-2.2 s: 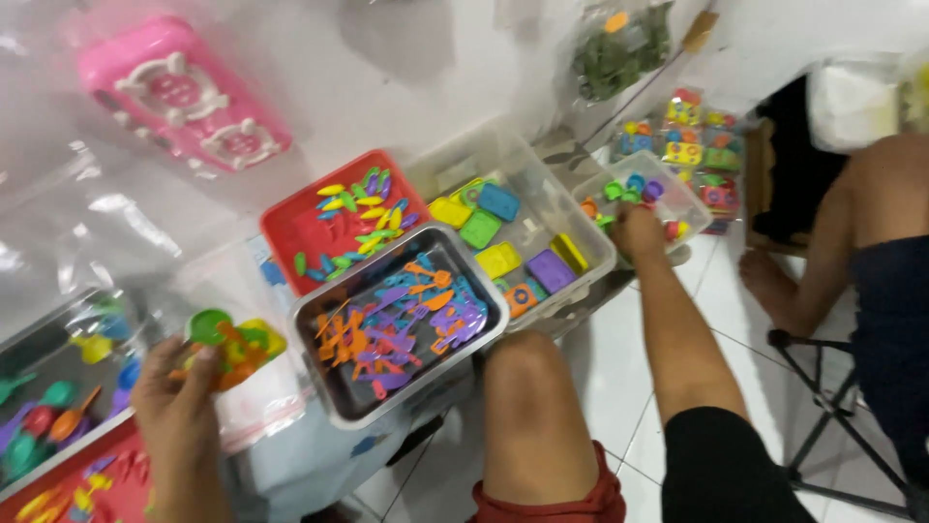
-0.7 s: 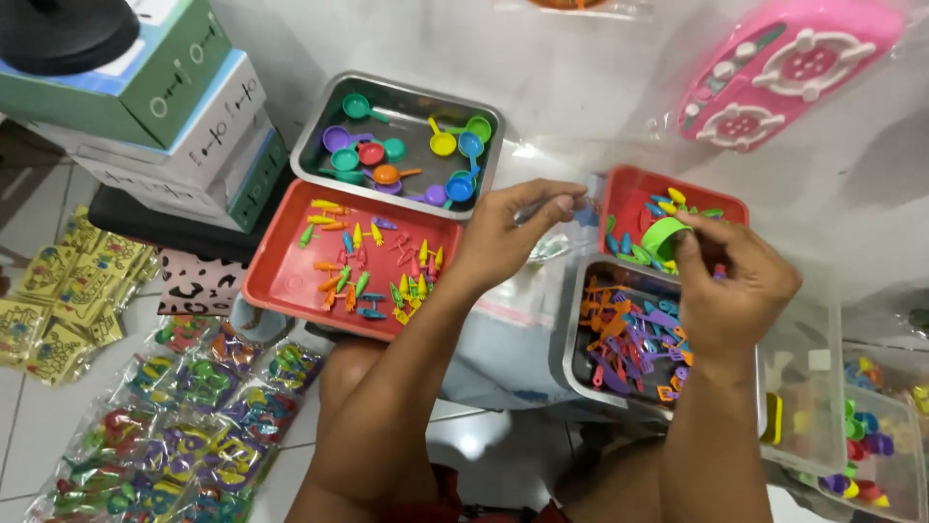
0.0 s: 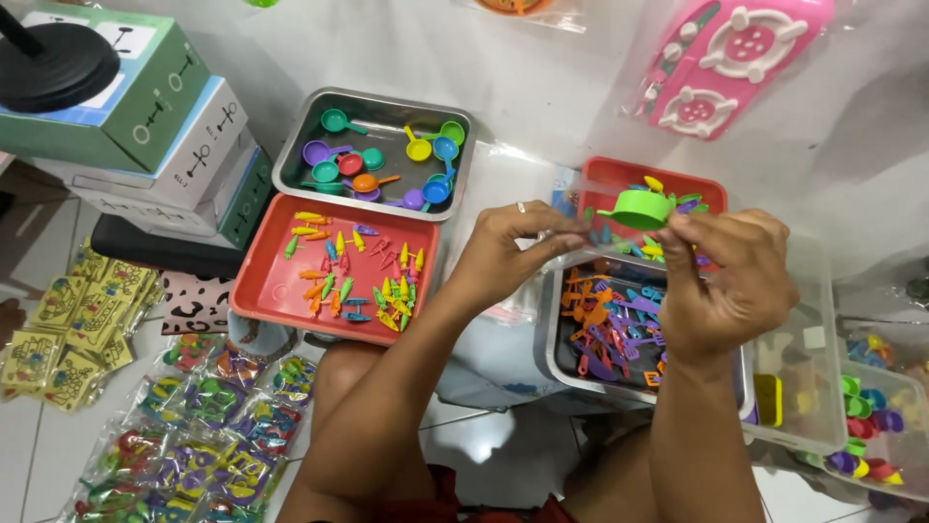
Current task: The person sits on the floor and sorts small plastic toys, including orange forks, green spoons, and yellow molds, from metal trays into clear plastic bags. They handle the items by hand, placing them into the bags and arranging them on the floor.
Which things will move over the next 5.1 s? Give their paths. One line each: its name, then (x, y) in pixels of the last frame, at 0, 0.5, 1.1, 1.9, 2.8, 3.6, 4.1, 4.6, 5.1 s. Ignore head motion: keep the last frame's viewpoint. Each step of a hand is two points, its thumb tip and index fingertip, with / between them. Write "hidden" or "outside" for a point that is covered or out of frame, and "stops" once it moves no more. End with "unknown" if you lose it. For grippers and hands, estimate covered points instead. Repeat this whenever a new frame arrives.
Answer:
clear plastic bag of toys: (578, 240) (584, 239) (575, 258) (556, 264) (605, 240) (580, 245) (580, 246) (584, 242) (590, 240)
green toy cup: (640, 211) (591, 224) (565, 240) (565, 225) (591, 226) (567, 229) (560, 244) (542, 249) (548, 262)
left hand: (579, 246)/(585, 231) (576, 256)/(580, 242) (579, 264)/(583, 240) (577, 281)/(582, 202) (563, 280)/(572, 257) (569, 273)/(575, 242) (572, 252)/(580, 220) (572, 260)/(575, 239) (563, 260)/(574, 241)
right hand: (659, 222)/(678, 225) (606, 236)/(613, 228) (603, 245)/(613, 216) (573, 254)/(580, 254) (624, 212)/(635, 206) (598, 224)/(605, 211) (601, 220)/(605, 214) (599, 217)/(605, 213) (605, 213)/(609, 206)

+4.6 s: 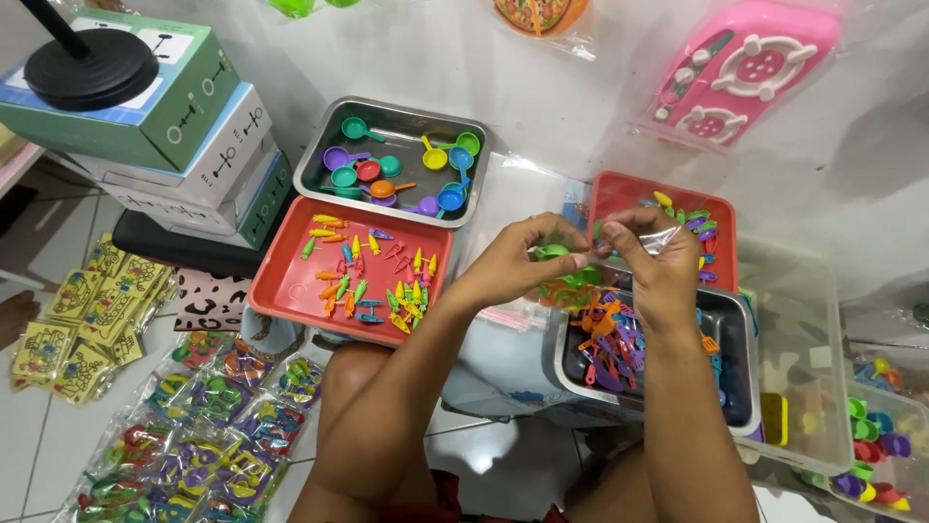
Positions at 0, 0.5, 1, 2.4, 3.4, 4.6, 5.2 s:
clear plastic bag of toys: (592, 250) (598, 248) (598, 259) (263, 214) (512, 222) (598, 260) (592, 263)
green toy cup: (552, 256) (557, 268) (561, 269) (240, 226) (496, 234) hidden hidden
orange toy carrot pair: hidden hidden hidden hidden (588, 224) (655, 223) (619, 220)
left hand: (580, 266)/(583, 247) (571, 267)/(582, 249) (581, 286)/(591, 258) (212, 197)/(239, 176) (504, 198)/(528, 191) (556, 279)/(575, 283) (583, 273)/(595, 264)
right hand: (607, 226)/(612, 223) (613, 222)/(616, 217) (625, 224)/(628, 217) (369, 311)/(338, 302) (595, 231)/(600, 209) (668, 244)/(677, 223) (637, 228)/(638, 226)

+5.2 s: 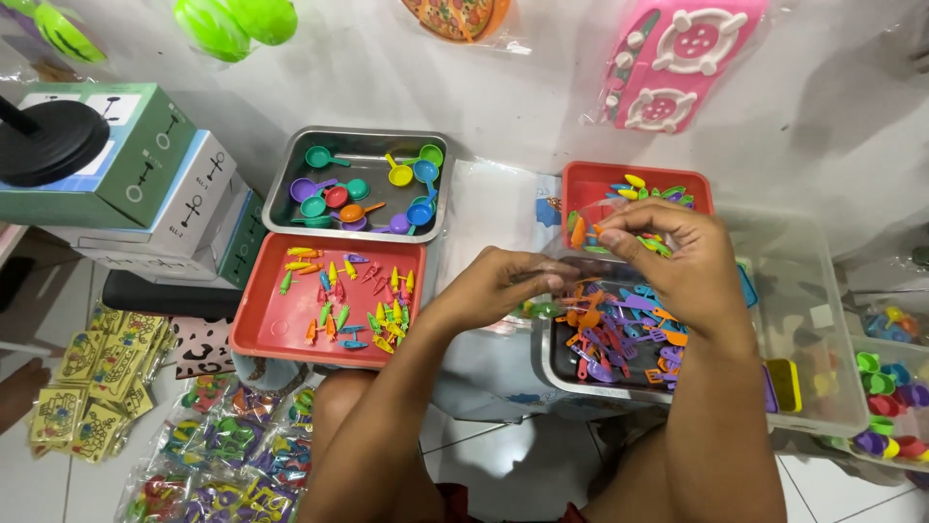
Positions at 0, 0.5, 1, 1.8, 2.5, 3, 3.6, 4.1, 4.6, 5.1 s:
clear plastic bag of toys: (566, 276) (561, 272) (560, 258) (552, 269) (563, 263) (563, 256) stops
orange toy carrot pair: (586, 231) (565, 252) (552, 225) (548, 234) (561, 235) (551, 236) (547, 243) stops
left hand: (559, 287)/(571, 275) (555, 277)/(567, 272) (552, 263)/(564, 249) (546, 285)/(555, 271) (550, 279)/(559, 263) (546, 275)/(550, 246) (541, 277)/(546, 251) (540, 272)/(546, 252) (544, 266)/(551, 252) (535, 257)/(548, 249)
right hand: (604, 237)/(606, 234) (593, 232)/(599, 212) (575, 227)/(580, 213) (569, 222)/(570, 208) (583, 221)/(589, 193) (569, 235)/(568, 225) (565, 238)/(560, 232) (564, 240)/(567, 234) (556, 240)/(564, 233) (566, 227)/(571, 222)

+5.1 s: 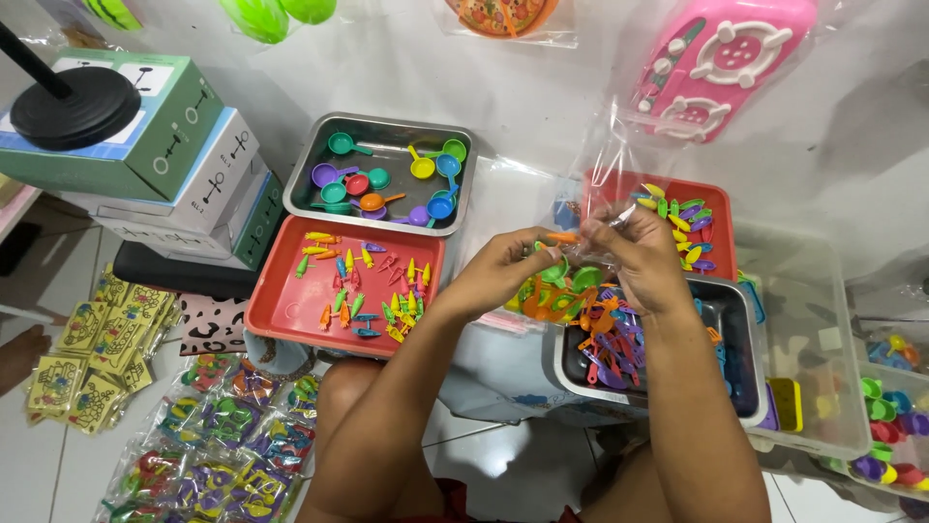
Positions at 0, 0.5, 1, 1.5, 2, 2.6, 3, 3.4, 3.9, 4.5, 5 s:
clear plastic bag of toys: (578, 254) (579, 253) (576, 252) (577, 255) (588, 241) (541, 258) (519, 247) (513, 236) (503, 225) (512, 231) (531, 227)
left hand: (555, 255)/(567, 248) (559, 259)/(571, 248) (550, 245)/(567, 248) (550, 247)/(567, 246) (556, 258)/(570, 245) (527, 263)/(538, 248) (528, 230)/(535, 218) (507, 197)/(512, 195) (499, 191)/(511, 187) (509, 198)/(520, 192) (523, 196)/(534, 191)
right hand: (588, 227)/(593, 222) (582, 235)/(604, 229) (575, 236)/(591, 224) (572, 245)/(585, 216) (590, 229)/(601, 219) (606, 215)/(600, 200) (590, 231)/(599, 191) (694, 224)/(699, 209) (632, 228)/(640, 212) (623, 224)/(627, 218) (673, 268)/(667, 249)

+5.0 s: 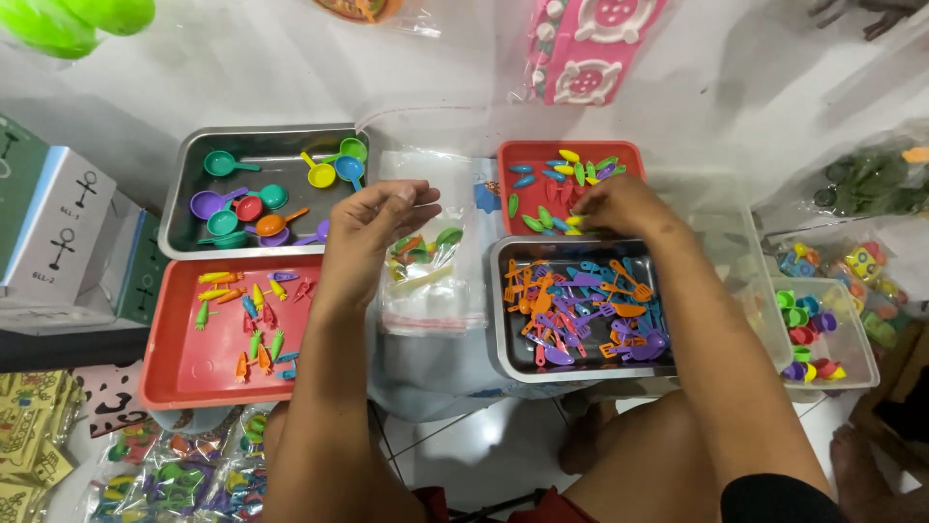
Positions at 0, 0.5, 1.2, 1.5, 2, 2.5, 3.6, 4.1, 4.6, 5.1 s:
clear plastic bag of toys: (427, 225) (428, 229) (426, 234) (424, 236) (424, 234) (429, 231) (457, 233) (474, 232) stops
yellow toy corn pair: hidden hidden hidden hidden hidden (558, 188) (566, 190) (538, 201) (511, 210) (500, 215)
left hand: (410, 194)/(422, 187) (414, 195)/(427, 189) (421, 198)/(434, 192) (419, 199)/(432, 193) (420, 199)/(432, 192) (421, 201)/(433, 194) (448, 226)/(458, 215) (465, 247)/(470, 230) (462, 241)/(471, 234) (485, 252)/(486, 231)
right hand: (589, 231)/(580, 213) (600, 209)/(595, 192) (596, 190)/(595, 181) (586, 216)/(583, 200) (570, 227)/(574, 212) (551, 198)/(549, 176) (573, 199)/(585, 174) (536, 214)/(561, 194) (520, 226)/(523, 198) (512, 224)/(506, 202)

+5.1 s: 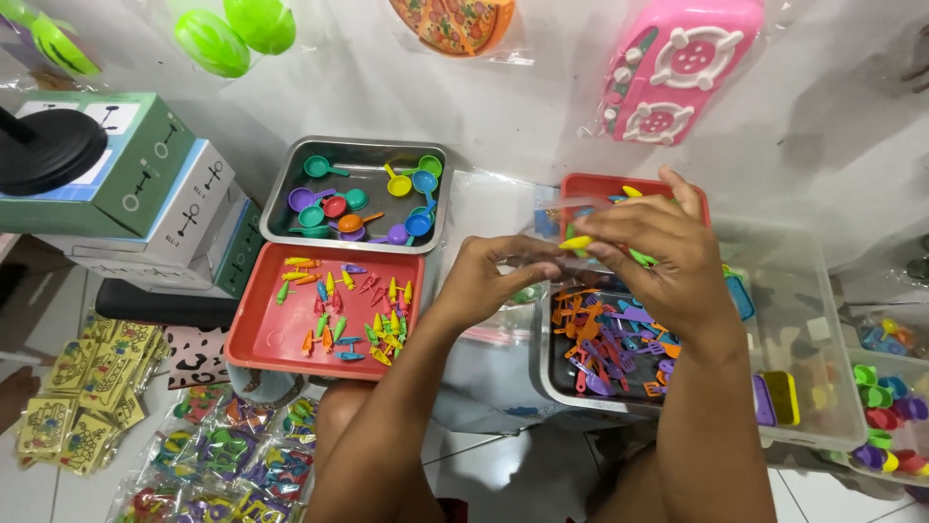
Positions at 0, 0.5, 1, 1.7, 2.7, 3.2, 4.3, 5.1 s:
clear plastic bag of toys: (544, 261) (535, 261) (527, 256) (525, 249) (530, 231) (534, 231) (524, 224) (521, 225)
yellow toy corn pair: (576, 243) (572, 218) (558, 225) (539, 236) (540, 232) (540, 225) (529, 209) (530, 208)
left hand: (553, 275)/(557, 256) (545, 250)/(550, 237) (537, 236)/(545, 226) (531, 260)/(529, 233) (540, 261)/(530, 218) (538, 251)/(533, 222) (523, 238)/(516, 217) (526, 235)/(520, 234)
right hand: (587, 253)/(584, 231) (577, 232)/(580, 212) (537, 276)/(540, 233) (556, 262)/(561, 246) (551, 246)/(552, 240) (557, 235)/(556, 233) (547, 243)/(546, 227) (550, 242)/(557, 225)

